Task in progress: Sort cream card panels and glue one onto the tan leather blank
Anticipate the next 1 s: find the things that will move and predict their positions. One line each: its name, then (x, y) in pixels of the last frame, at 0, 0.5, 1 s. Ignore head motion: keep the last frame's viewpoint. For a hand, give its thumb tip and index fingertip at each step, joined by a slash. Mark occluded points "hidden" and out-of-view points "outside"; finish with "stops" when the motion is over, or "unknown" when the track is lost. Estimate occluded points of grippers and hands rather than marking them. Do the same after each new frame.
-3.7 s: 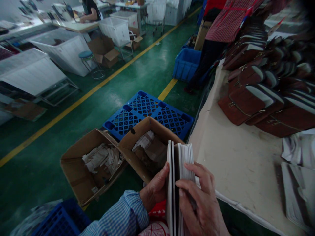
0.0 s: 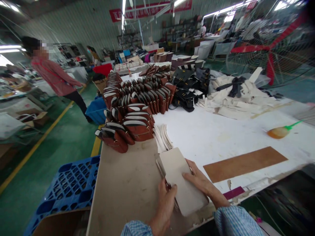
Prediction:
stack of cream card panels: (182, 180) (171, 190) hidden
left hand: (176, 185)/(169, 176) (166, 231)/(166, 220) unknown
right hand: (184, 171)/(183, 159) (160, 197)/(159, 186) (100, 226)/(104, 212)

